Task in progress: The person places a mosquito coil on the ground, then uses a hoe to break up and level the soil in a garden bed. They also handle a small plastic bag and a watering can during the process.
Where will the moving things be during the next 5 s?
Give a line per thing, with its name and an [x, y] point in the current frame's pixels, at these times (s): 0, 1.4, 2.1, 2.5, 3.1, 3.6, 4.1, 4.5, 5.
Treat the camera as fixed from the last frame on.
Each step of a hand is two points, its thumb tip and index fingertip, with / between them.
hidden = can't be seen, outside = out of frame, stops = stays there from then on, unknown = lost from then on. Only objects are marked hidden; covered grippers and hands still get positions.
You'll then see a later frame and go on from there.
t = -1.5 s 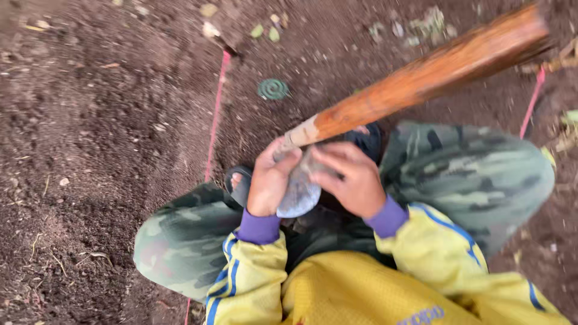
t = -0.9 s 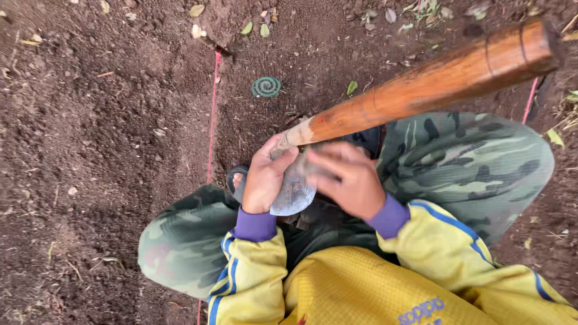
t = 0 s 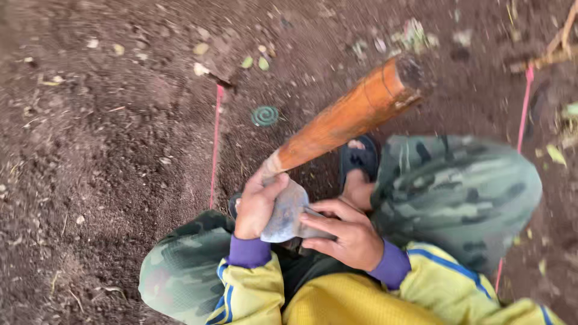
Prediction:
small hand hoe with wooden handle: [305, 144] [305, 115] [294, 106] [306, 117] [340, 137] [341, 141] [335, 140] [318, 136] [326, 140]
gray sharpening stone: [314, 225] [302, 189] [296, 218] [306, 182] [310, 188] [314, 178] [317, 179] [312, 212] [314, 208]
left hand: [290, 178]/[293, 161] [272, 158]/[273, 152] [266, 159]/[265, 152] [272, 160]/[273, 156] [291, 170]/[293, 157] stops
right hand: [308, 228]/[307, 205] [301, 206]/[301, 183] [295, 217]/[293, 194] [303, 204]/[302, 181] [308, 208]/[307, 183] [311, 202]/[310, 179] [312, 204]/[310, 180] [310, 211]/[308, 187] [311, 213]/[309, 188]

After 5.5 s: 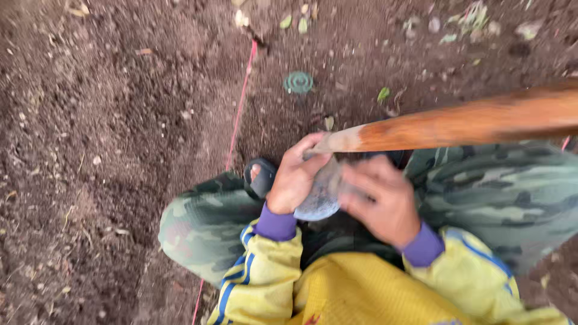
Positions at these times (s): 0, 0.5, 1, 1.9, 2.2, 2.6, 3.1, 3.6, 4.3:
small hand hoe with wooden handle: [381, 135] [380, 137] [386, 119] [343, 90] [355, 101] [362, 107] [224, 126] [234, 137] [245, 101]
gray sharpening stone: [350, 185] [348, 180] [347, 166] [338, 188] [338, 185] [341, 179] [359, 176] [327, 162] [359, 146]
left hand: [329, 153]/[333, 138] [327, 153]/[333, 139] [326, 142]/[330, 130] [313, 136]/[315, 126] [320, 141]/[321, 127] [322, 144]/[326, 129] [315, 127]/[319, 143] [316, 137]/[333, 148] [310, 140]/[322, 137]
right hand: [343, 193]/[347, 166] [344, 192]/[347, 166] [343, 185]/[348, 159] [333, 187]/[337, 162] [336, 189]/[341, 165] [342, 181]/[346, 157] [363, 169]/[369, 142] [327, 175]/[335, 150] [374, 134]/[355, 114]

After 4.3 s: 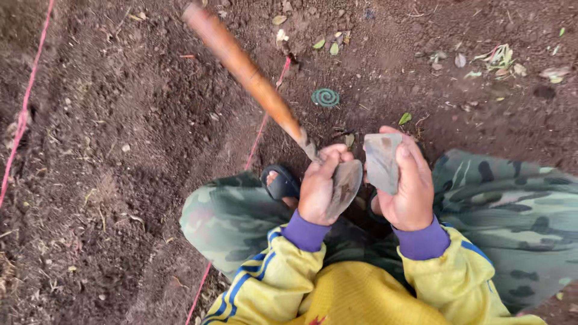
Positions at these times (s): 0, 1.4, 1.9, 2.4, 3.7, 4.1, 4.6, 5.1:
small hand hoe with wooden handle: [278, 110] [342, 169] [340, 176] [340, 178] [340, 176] [348, 187] [347, 183] [342, 171]
gray sharpening stone: [382, 162] [383, 197] [375, 167] [378, 154] [366, 198] [388, 158] [382, 159] [374, 176]
left hand: [334, 153]/[346, 152] [335, 166]/[338, 142] [331, 169]/[339, 150] [331, 167]/[339, 147] [337, 173]/[349, 156] [340, 170]/[350, 154] [341, 168]/[351, 152] [336, 165]/[341, 146]
right hand: [398, 152]/[381, 133] [373, 196]/[389, 171] [360, 190]/[374, 168] [362, 185]/[373, 162] [361, 194]/[369, 176] [364, 193]/[372, 171] [364, 185]/[376, 166] [362, 181]/[375, 162]

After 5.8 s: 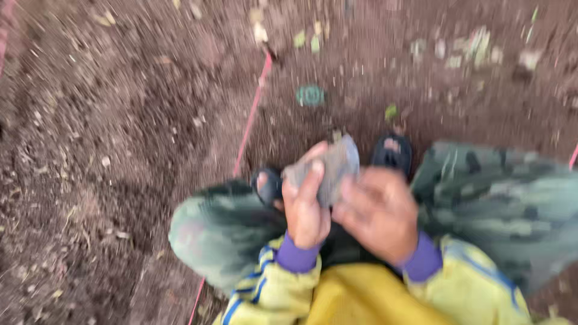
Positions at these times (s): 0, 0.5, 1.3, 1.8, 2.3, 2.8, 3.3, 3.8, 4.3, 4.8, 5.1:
small hand hoe with wooden handle: [327, 170] [354, 197] hidden [156, 180] outside [401, 33] [377, 17] [369, 4] [368, 3] outside [427, 14]
gray sharpening stone: [350, 197] [398, 128] [386, 204] [351, 188] [340, 165] [253, 163] [256, 155] [261, 155] [256, 161] [252, 178] [241, 187]
left hand: [322, 167]/[328, 147] [334, 179]/[349, 163] [361, 217]/[382, 226] [285, 190]/[345, 215] [339, 179]/[354, 166] [250, 158]/[259, 144] [238, 144]/[254, 142] [239, 145]/[260, 148] [232, 150]/[251, 150] [222, 167]/[241, 162] [211, 175]/[230, 167]
right hand: [345, 200]/[350, 185] [392, 146]/[397, 127] [394, 179]/[368, 134] [382, 184]/[362, 176] [440, 59]/[456, 52] [422, 93]/[435, 99] [401, 81]/[421, 74] [403, 64]/[419, 54] [402, 69]/[417, 59] [423, 63]/[430, 72] [421, 100]/[427, 110]

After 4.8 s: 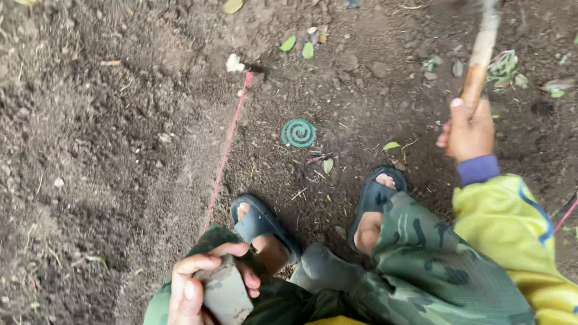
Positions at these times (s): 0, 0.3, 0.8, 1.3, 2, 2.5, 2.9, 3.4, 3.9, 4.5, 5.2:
small hand hoe with wooden handle: [478, 67] [478, 123] [564, 139] [526, 121] [526, 121] [470, 146] [524, 157] outside outside [532, 150] [431, 102]
gray sharpening stone: [225, 291] [213, 283] [220, 281] [225, 269] [243, 246] [243, 262] [225, 255] [230, 256] [232, 256] [240, 257] [293, 267]
left hand: [185, 285]/[211, 263] [174, 275]/[199, 255] [186, 265]/[206, 251] [197, 254]/[217, 248] [220, 231]/[237, 225] [218, 242]/[237, 238] [201, 235]/[222, 233] [211, 231]/[227, 226] [214, 227]/[232, 228] [226, 226]/[242, 226] [292, 241]/[302, 241]
right hand: [442, 102]/[448, 111] [432, 139]/[435, 150] [469, 141]/[464, 149] [420, 107]/[427, 104] [461, 13]/[469, 9] [434, 143]/[447, 159] [481, 152]/[471, 154] [532, 159]/[528, 166] [530, 153]/[526, 161] [491, 150]/[493, 157] [412, 128]/[428, 130]

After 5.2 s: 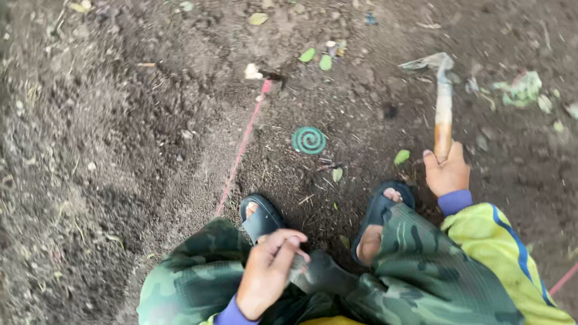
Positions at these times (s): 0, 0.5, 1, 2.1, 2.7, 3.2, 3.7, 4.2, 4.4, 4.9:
small hand hoe with wooden handle: [443, 117] [391, 78] outside [102, 3] [271, 96] [309, 73] [311, 132] [316, 213] [308, 244] [378, 224]
gray sharpening stone: [294, 265] [243, 266] outside outside outside [460, 153] [544, 131] [531, 17] outside [293, 33]
left hand: [296, 239]/[305, 241] [241, 234]/[251, 230] outside outside/[508, 142] [520, 116]/[481, 129] [410, 146]/[387, 161] [491, 141]/[454, 156] [474, 60]/[452, 89] outside/[366, 30] [267, 58]/[291, 84]
right hand: [425, 142]/[442, 145] [411, 121]/[433, 121] [452, 60]/[481, 39] outside [333, 17]/outside [343, 43]/[328, 30] [330, 84]/[314, 49] [328, 136]/[306, 101] [340, 144]/[322, 102] [364, 161]/[349, 155]

